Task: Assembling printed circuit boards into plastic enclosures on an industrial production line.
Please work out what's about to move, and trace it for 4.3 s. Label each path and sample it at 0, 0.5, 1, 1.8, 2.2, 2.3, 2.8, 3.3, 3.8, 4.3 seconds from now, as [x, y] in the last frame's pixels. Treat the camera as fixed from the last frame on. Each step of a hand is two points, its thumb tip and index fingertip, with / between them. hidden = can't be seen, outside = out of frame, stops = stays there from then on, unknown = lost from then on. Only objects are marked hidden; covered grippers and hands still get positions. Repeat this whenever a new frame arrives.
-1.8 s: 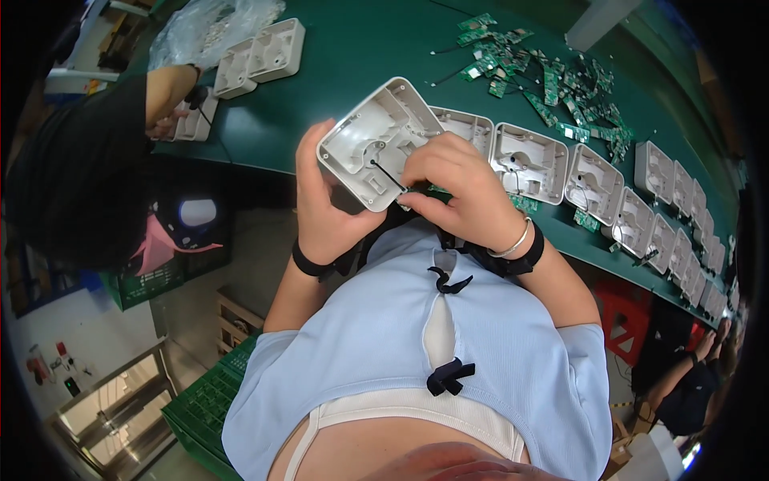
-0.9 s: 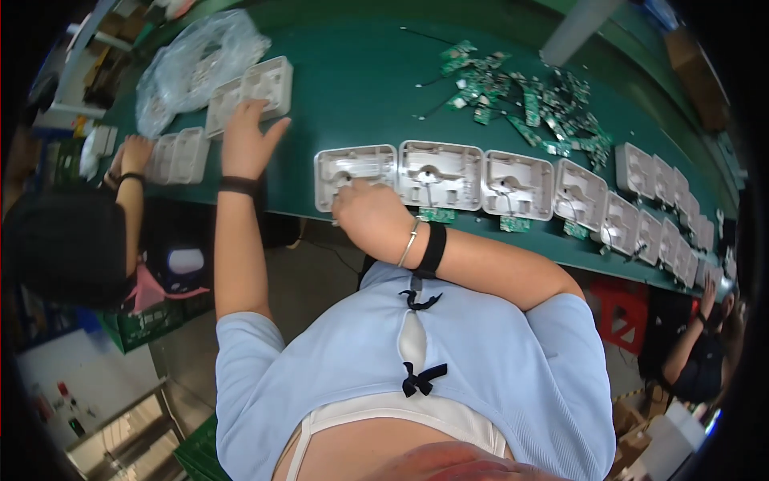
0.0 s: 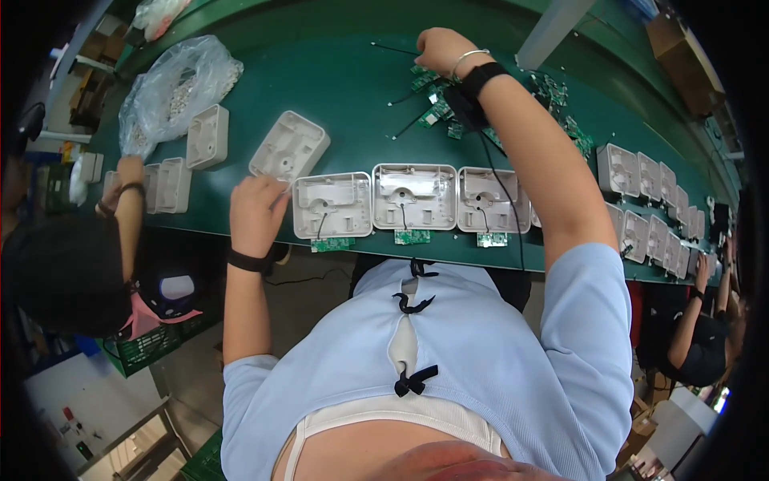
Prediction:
white plastic enclosure: [288, 148] [292, 154] [266, 149] [364, 154] [371, 159] [377, 160] [376, 164] [359, 159] [346, 167] [273, 205]
green circuit board with wire: hidden hidden hidden [488, 145] [445, 187] [436, 199] [430, 155] [411, 186] [380, 219] [310, 248]
left hand: [284, 197]/[280, 187] [288, 199]/[251, 155] [277, 188]/[229, 156] [365, 213]/[305, 147] [371, 219]/[316, 153] [373, 217]/[320, 153] [373, 221]/[324, 152] [363, 217]/[302, 150] [359, 226]/[291, 157] [298, 254]/[229, 199]
right hand: [418, 57]/[424, 50] [376, 61]/[391, 70] [408, 66]/[416, 66] [405, 175]/[404, 164] [396, 190]/[388, 185] [391, 198]/[382, 192] [400, 190]/[399, 162] [423, 188]/[418, 168] [396, 230]/[390, 220] [311, 244]/[306, 234]

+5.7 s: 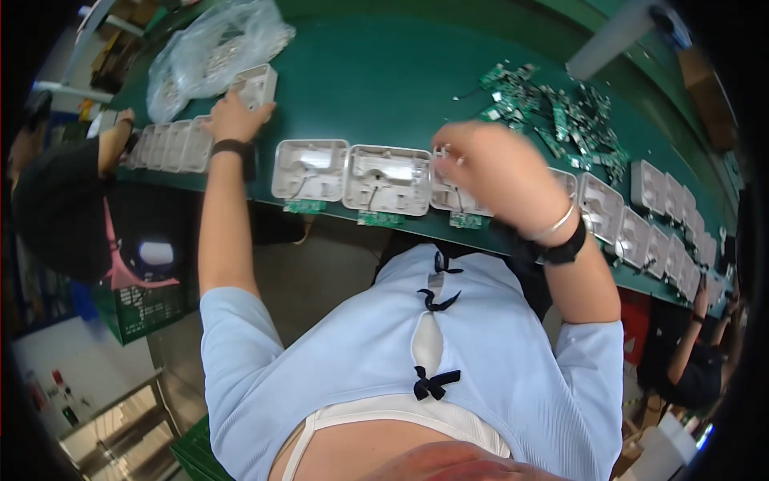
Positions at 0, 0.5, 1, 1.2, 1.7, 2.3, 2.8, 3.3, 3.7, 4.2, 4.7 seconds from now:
white plastic enclosure: [254, 89] [273, 111] [393, 146] [429, 145] [461, 145] [475, 140] [482, 147] [474, 142] [490, 148] [489, 151] [496, 158]
green circuit board with wire: hidden hidden [496, 78] [536, 68] [600, 78] [525, 140] [487, 153] [483, 146] [493, 129] [463, 212] [432, 226]
left hand: [275, 105]/[235, 88] [277, 150]/[221, 107] [366, 202]/[292, 131] [394, 207]/[328, 123] [424, 202]/[375, 115] [443, 199]/[394, 114] [445, 201]/[413, 119] [428, 203]/[384, 117] [432, 208]/[383, 116] [438, 213]/[391, 116] [416, 217]/[366, 125]
right hand: [442, 165]/[444, 148] [459, 105]/[465, 99] [503, 74]/[501, 78] [555, 69]/[547, 70] [562, 89]/[556, 77] [463, 177]/[465, 167] [455, 186]/[452, 173] [494, 169]/[489, 147] [493, 149]/[492, 128] [475, 222]/[479, 212] [436, 227]/[445, 215]

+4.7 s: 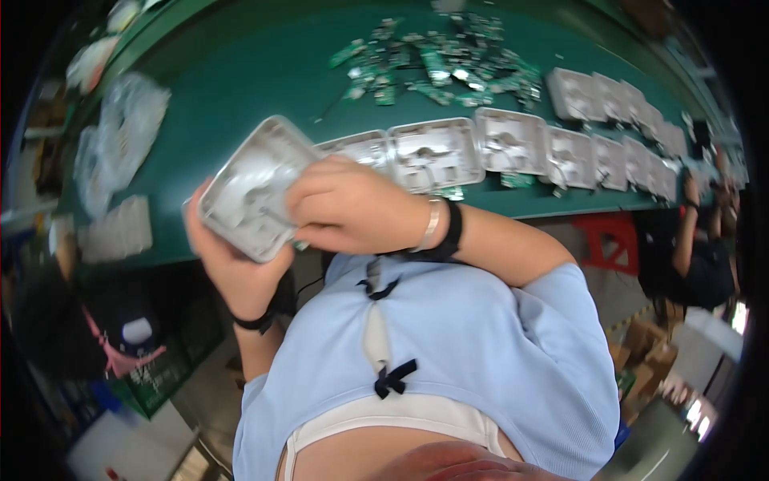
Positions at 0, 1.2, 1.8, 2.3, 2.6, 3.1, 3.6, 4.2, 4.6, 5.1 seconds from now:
white plastic enclosure: [260, 188] [426, 125] [452, 45] [465, 23] [449, 30] [433, 47] [582, 66] [628, 140] [622, 157] [634, 159]
white plastic enclosure: [574, 95] [574, 95] [574, 95] [574, 95] [574, 95] [574, 95] [574, 95] [574, 95] [496, 71] [536, 82]
white plastic enclosure: [609, 99] [609, 99] [609, 99] [609, 99] [609, 99] [609, 99] [609, 99] [609, 99] [557, 70] [581, 81]
white plastic enclosure: [633, 103] [633, 103] [633, 103] [633, 103] [633, 103] [633, 103] [633, 103] [633, 103] [600, 76] [615, 82]
green circuit board with wire: [300, 243] hidden [455, 81] [454, 85] [453, 88] [451, 94] [520, 127] [579, 167] [606, 190] [611, 186]
left hand: [290, 237]/[210, 180] [188, 210]/[183, 208] [202, 212]/[194, 206] [201, 218]/[198, 204] [199, 221]/[199, 206] [195, 221]/[199, 206] [180, 224]/[179, 200] [345, 128]/[367, 111] [473, 81]/[468, 85] [516, 87]/[511, 92]
right hand: [307, 241]/[307, 227] [450, 184]/[435, 172] [472, 74]/[460, 71] [483, 52]/[471, 47] [473, 61]/[459, 53] [462, 89]/[447, 76] [591, 113]/[585, 99] [626, 178]/[623, 165] [616, 198]/[614, 183] [625, 198]/[625, 184]

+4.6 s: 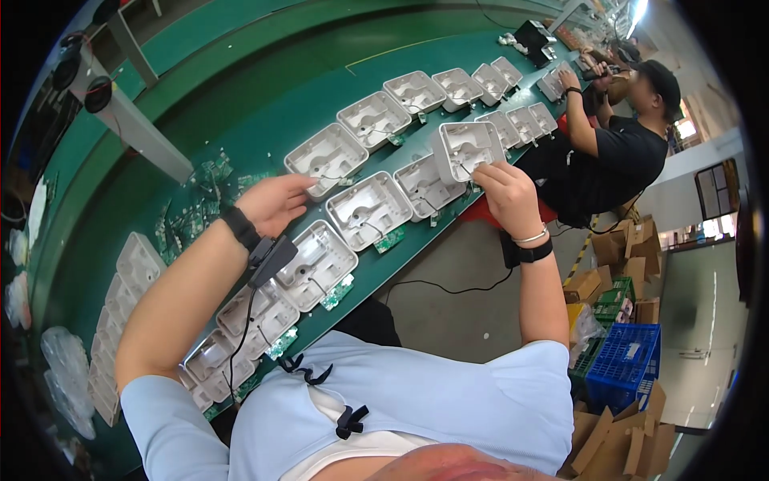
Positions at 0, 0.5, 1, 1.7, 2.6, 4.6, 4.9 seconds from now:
white plastic enclosure: [467, 150] [481, 142] [410, 144] [307, 162] stops
white plastic enclosure: [369, 210] [369, 210] [369, 210] [369, 210] [376, 208] [392, 195] [392, 195]
white plastic enclosure: [427, 185] [427, 185] [427, 185] [427, 185] [437, 183] [443, 173] [443, 173]
white plastic enclosure: [326, 159] [365, 140] [371, 134] stops
white plastic enclosure: [374, 120] [405, 107] [413, 100] stops
white plastic enclosure: [415, 93] [435, 82] [442, 79] stops
green circuit board with wire: [476, 184] [479, 175] hidden hidden [336, 179] stops
left hand: [313, 179]/[314, 180] [352, 157]/[353, 160] [302, 145]/[308, 148] [268, 227]/[267, 204] [349, 268]/[366, 226] [217, 367]/[192, 324] [199, 391]/[169, 378]
right hand: [487, 184]/[478, 174] [497, 175]/[488, 165] [446, 178]/[430, 169] [337, 186]/[330, 186] [550, 144]/[562, 153] [365, 245]/[371, 219] [295, 296]/[301, 278]

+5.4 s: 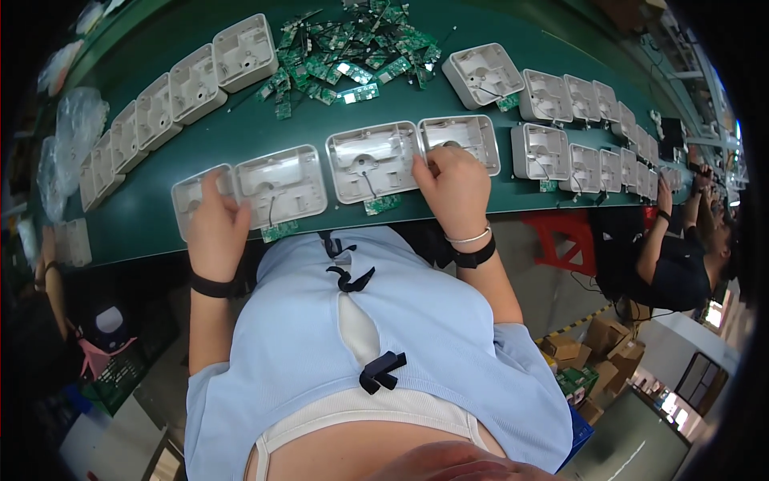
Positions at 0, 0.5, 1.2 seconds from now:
white plastic enclosure: [281, 186] [334, 163] [347, 164]
white plastic enclosure: [202, 200] [247, 176] [261, 178]
white plastic enclosure: [374, 162] [423, 152] [438, 155]
white plastic enclosure: [459, 144] [498, 142] [501, 150]
green circuit board with wire: [280, 231] [328, 207] [339, 209]
left hand: [249, 203]/[225, 178] [301, 181]/[290, 145] [242, 85]/[244, 61]
right hand: [416, 159]/[430, 166] [462, 151]/[473, 156] [453, 47]/[443, 45]

